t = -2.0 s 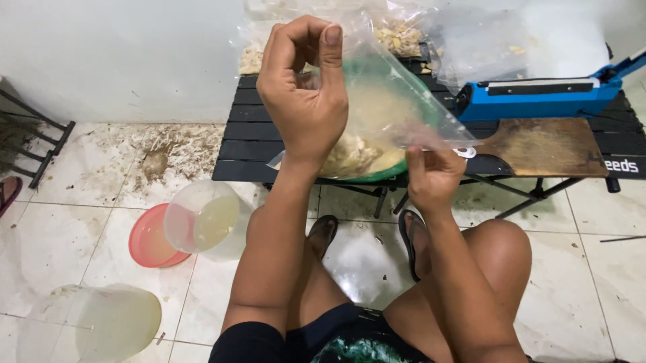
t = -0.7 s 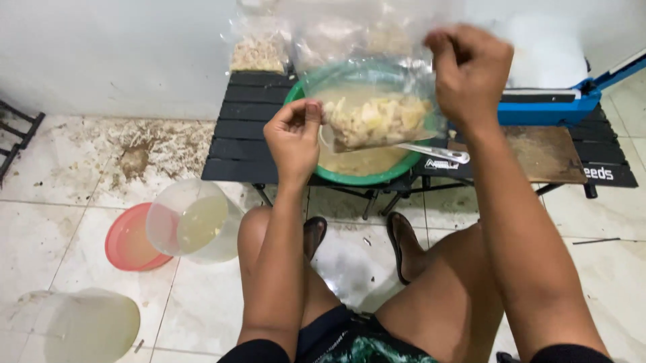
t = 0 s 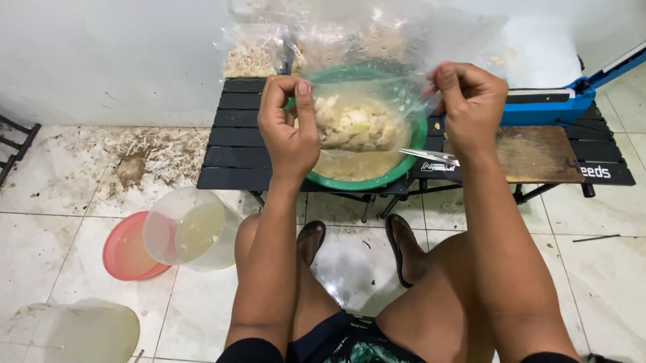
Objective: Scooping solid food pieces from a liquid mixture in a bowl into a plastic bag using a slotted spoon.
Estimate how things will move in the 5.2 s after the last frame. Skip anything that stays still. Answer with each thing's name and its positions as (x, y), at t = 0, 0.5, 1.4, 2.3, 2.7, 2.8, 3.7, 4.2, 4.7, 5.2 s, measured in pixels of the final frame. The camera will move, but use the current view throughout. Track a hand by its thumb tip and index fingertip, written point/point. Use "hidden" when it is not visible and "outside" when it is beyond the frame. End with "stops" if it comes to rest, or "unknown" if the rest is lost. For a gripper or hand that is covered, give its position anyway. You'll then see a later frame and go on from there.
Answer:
clear plastic bag of food pieces: (363, 99) (394, 100) (421, 119) (415, 98) (408, 95) (407, 94) (409, 89) (401, 95) (396, 86) (414, 95)
left hand: (309, 89)/(312, 95) (325, 79)/(339, 87) (368, 119)/(378, 122) (392, 132)/(394, 123) (390, 128)/(393, 123) (391, 126)/(393, 122) (382, 120)/(384, 117) (373, 115)/(389, 108) (374, 112)/(392, 102) (332, 106)/(339, 104)
right hand: (438, 67)/(432, 76) (478, 130)/(465, 121) (471, 119)/(469, 119) (459, 64)/(466, 56) (442, 60)/(447, 50) (440, 56)/(445, 48) (459, 50)/(461, 43) (437, 57)/(441, 50) (420, 46)/(424, 40) (474, 58)/(474, 53)

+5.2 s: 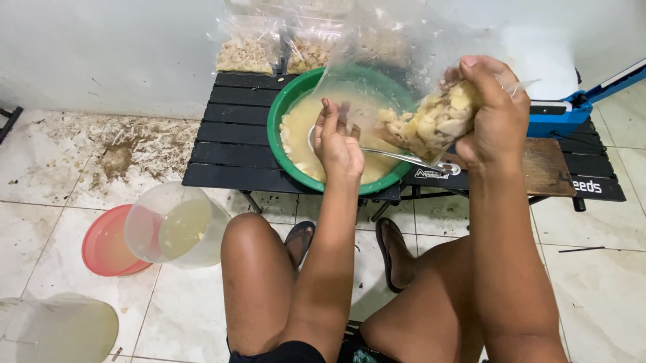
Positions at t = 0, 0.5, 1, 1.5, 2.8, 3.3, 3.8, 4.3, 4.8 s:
clear plastic bag of food pieces: (409, 99) (412, 103) (416, 102) (413, 102) (402, 94) (401, 87) (394, 83) (395, 85) (388, 77)
left hand: (324, 105)/(331, 104) (322, 104)/(332, 98) (315, 102)/(330, 88) (367, 124)/(365, 117) (369, 123)/(376, 115) (373, 122)/(381, 116) (375, 123)/(381, 117) (375, 121)/(379, 118) (375, 115)/(381, 107)
right hand: (471, 64)/(471, 59) (475, 72)/(478, 64) (480, 74)/(481, 66) (468, 73)/(470, 68) (428, 52)/(435, 46) (414, 46)/(418, 39) (403, 48)/(407, 41) (406, 45)/(411, 38) (385, 33)/(393, 29)

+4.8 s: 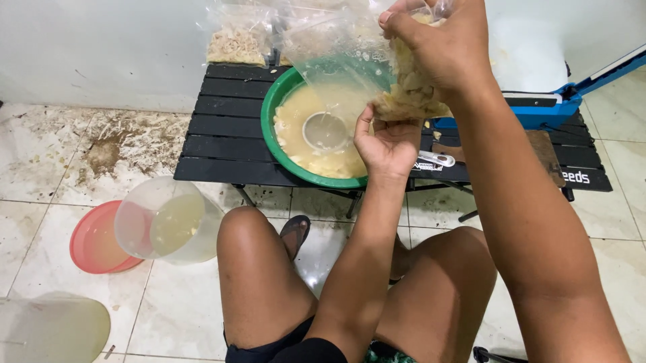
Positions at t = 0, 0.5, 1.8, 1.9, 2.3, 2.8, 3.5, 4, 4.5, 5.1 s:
clear plastic bag of food pieces: (386, 69) (387, 65) (380, 75) (380, 75) (378, 75) (376, 74) (373, 72) (371, 75) (375, 68) (372, 78)
right hand: (386, 22)/(393, 17) (381, 17)/(391, 12) (370, 31)/(375, 25) (369, 31)/(375, 24) (367, 32)/(373, 26) (363, 30)/(369, 25) (360, 30)/(367, 25) (359, 37)/(365, 29) (365, 28)/(371, 20) (364, 43)/(369, 38)

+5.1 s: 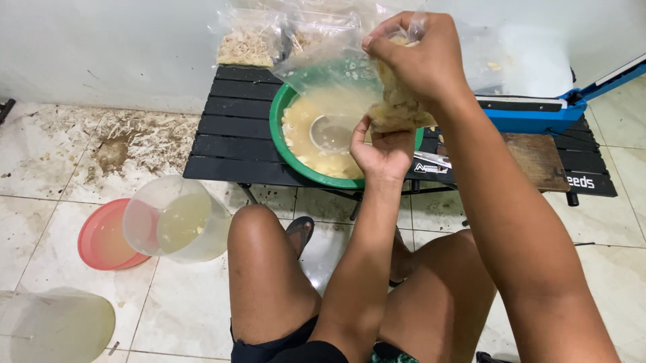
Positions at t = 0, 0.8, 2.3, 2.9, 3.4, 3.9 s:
clear plastic bag of food pieces: (376, 81) (377, 76) (372, 78) (369, 78) (382, 70) (385, 67)
left hand: (367, 119)/(376, 108) (366, 114)/(374, 105) (367, 116)/(376, 105) (366, 115)/(377, 100) (370, 111)/(379, 98) (373, 109)/(382, 96)
right hand: (368, 46)/(373, 42) (371, 38)/(373, 32) (363, 40)/(369, 34) (351, 40)/(359, 33) (361, 20)/(376, 15) (364, 10)/(388, 13)

